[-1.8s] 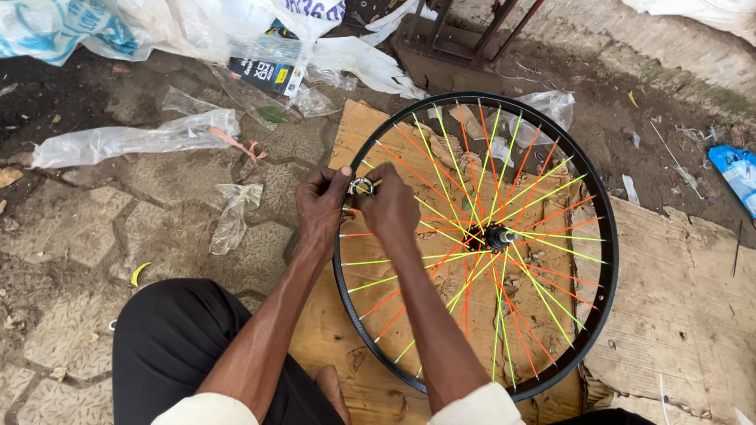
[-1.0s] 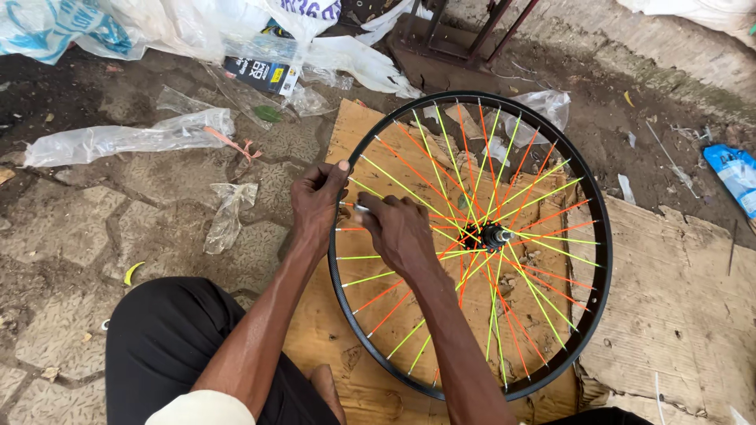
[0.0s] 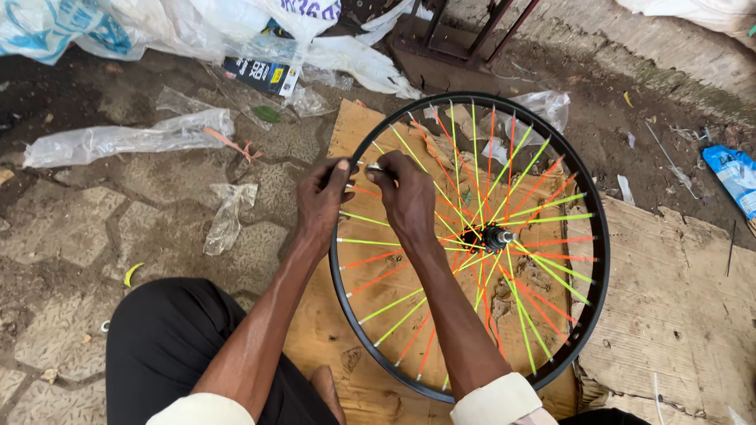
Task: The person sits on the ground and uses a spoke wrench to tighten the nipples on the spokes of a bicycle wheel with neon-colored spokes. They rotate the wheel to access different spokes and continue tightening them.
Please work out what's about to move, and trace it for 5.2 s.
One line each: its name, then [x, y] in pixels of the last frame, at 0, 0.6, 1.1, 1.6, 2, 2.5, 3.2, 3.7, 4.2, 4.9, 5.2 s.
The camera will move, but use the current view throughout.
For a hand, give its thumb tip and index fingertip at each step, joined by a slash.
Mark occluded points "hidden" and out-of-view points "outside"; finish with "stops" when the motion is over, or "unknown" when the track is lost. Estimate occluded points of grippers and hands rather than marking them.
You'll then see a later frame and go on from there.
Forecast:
round silver spoke wrench: [374, 169] [378, 182] [362, 179] [363, 179] [360, 182] [361, 185] [355, 206] [361, 182] [362, 183] [372, 182] [363, 178]
left hand: [345, 164]/[351, 166] [346, 162]/[349, 181] stops
right hand: [371, 172]/[379, 167] [385, 179]/[384, 167] [366, 179]/[371, 178] [358, 193]/[369, 179] [360, 189]/[368, 184] [354, 193]/[368, 186] [353, 214]/[366, 207] [352, 189]/[375, 185] [358, 199]/[370, 186] [367, 190]/[377, 165] [365, 187]/[366, 165]

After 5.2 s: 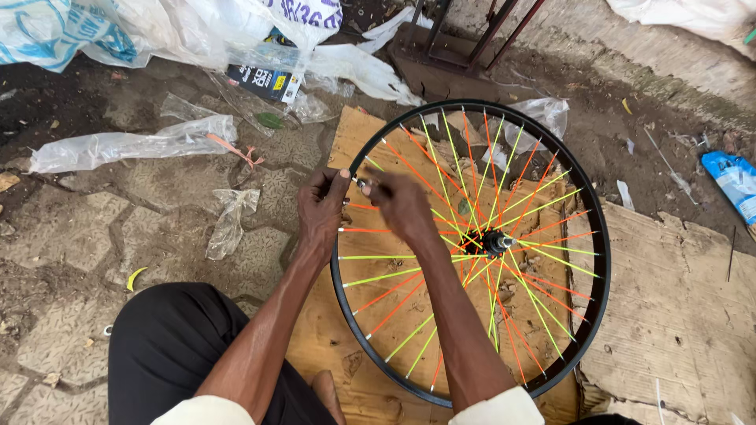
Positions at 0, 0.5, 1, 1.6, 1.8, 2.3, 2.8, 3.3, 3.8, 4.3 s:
round silver spoke wrench: [363, 184] [364, 189] [361, 185] [373, 196] [359, 206] [355, 210] [352, 203] [350, 204] [359, 202] [354, 206]
left hand: [344, 171]/[348, 185] [346, 174]/[347, 186] [343, 172]/[347, 183] [343, 168]/[338, 197] [345, 169]/[336, 201] [346, 170]/[334, 202] [343, 170]/[332, 202] [344, 170]/[333, 201] stops
right hand: [364, 193]/[365, 171] [362, 194]/[367, 187] [349, 194]/[370, 180] [363, 203]/[373, 181] [362, 213]/[363, 198] [355, 212]/[363, 202] [353, 220]/[356, 211] [347, 205]/[359, 205] [353, 209]/[364, 200] [354, 220]/[361, 212]

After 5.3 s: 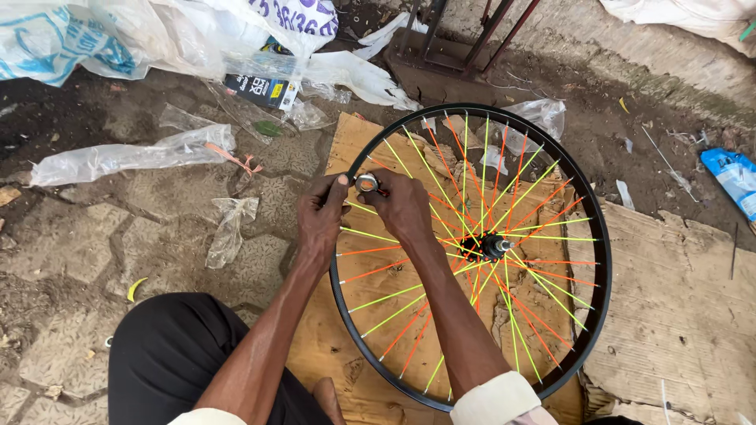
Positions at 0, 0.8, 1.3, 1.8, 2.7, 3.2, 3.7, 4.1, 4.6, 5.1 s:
round silver spoke wrench: [367, 183] [365, 183] [357, 177] [360, 203] [359, 202] [372, 185] [370, 195] [358, 204] stops
left hand: [343, 176]/[349, 180] [341, 175]/[348, 180] [343, 175]/[347, 190] [336, 172]/[339, 200] [340, 173]/[342, 198] [340, 173]/[350, 178] [342, 171]/[339, 198] stops
right hand: [363, 193]/[369, 179] [360, 191]/[373, 183] [359, 180]/[370, 183] [358, 214]/[361, 195] [355, 213]/[371, 196] [362, 190]/[378, 183] [366, 212]/[369, 181] [357, 211]/[361, 197] [351, 211]/[358, 208] [348, 216]/[361, 214]

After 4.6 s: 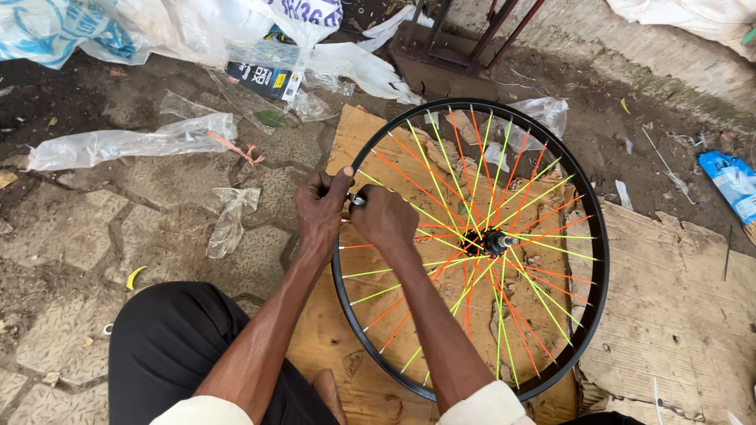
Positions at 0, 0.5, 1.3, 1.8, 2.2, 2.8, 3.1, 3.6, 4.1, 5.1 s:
round silver spoke wrench: [356, 199] [357, 197] [350, 219] [361, 195] [372, 173] [366, 196] [361, 195] [358, 195] [367, 221] [367, 186]
left hand: [348, 169]/[341, 195] [348, 171]/[343, 197] [346, 168]/[340, 193] [347, 169]/[352, 178] [345, 169]/[350, 182] [344, 166]/[343, 189] [348, 168]/[342, 193] [348, 170]/[341, 192] [349, 168]/[343, 193] [348, 168]/[357, 172]
right hand: [354, 207]/[361, 204] [352, 211]/[365, 209] [346, 215]/[362, 218] [357, 202]/[365, 194] [360, 183]/[385, 166] [361, 209]/[371, 186] [364, 179]/[373, 193] [357, 210]/[364, 198] [366, 234]/[372, 205] [364, 200]/[371, 191]

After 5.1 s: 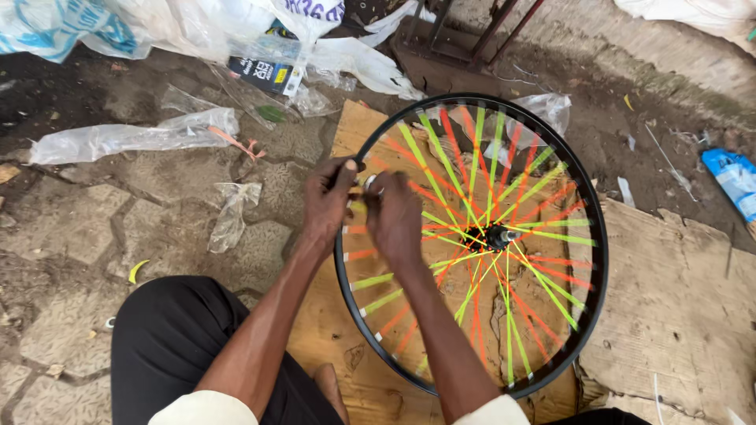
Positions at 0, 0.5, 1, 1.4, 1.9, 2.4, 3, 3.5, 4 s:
round silver spoke wrench: [371, 184] [370, 173] [384, 173] [364, 189] [360, 190] [398, 166] [365, 168] [380, 179] [365, 191]
left hand: [352, 166]/[361, 170] [353, 169]/[359, 169] [350, 167]/[353, 182] [352, 166]/[350, 190] [350, 166]/[350, 187] [349, 166]/[355, 171] [348, 167]/[354, 176] [348, 167]/[350, 184] [351, 166]/[345, 192]
right hand: [368, 198]/[375, 189] [379, 157]/[381, 170] [374, 186]/[385, 172] [372, 178]/[379, 188] [359, 191]/[373, 197] [386, 173]/[400, 163] [364, 169]/[381, 177] [373, 193]/[383, 176] [359, 193]/[372, 194]

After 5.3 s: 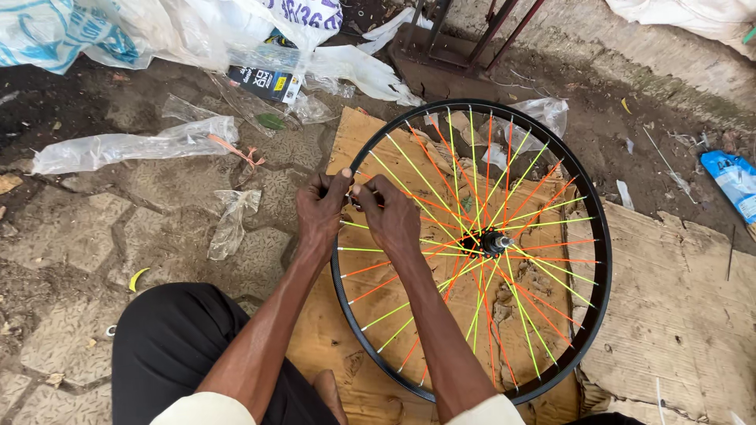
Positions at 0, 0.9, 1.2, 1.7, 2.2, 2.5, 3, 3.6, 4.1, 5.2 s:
round silver spoke wrench: [356, 196] [352, 217] [359, 214] [372, 176] [364, 180] [366, 201] [356, 202] [357, 204] [356, 194] [379, 191]
left hand: [347, 170]/[343, 194] [348, 171]/[343, 194] [348, 171]/[351, 185] [346, 171]/[351, 183] [347, 169]/[351, 181] [346, 169]/[343, 196] [346, 171]/[341, 200] [346, 172]/[343, 198] [346, 171]/[343, 196] [345, 168]/[345, 190]
right hand: [358, 189]/[368, 197] [348, 226]/[363, 227] [356, 216]/[370, 206] [361, 188]/[386, 176] [362, 179]/[379, 181] [361, 209]/[371, 185] [350, 205]/[365, 205] [351, 208]/[363, 195] [355, 197]/[360, 193] [385, 184]/[384, 179]

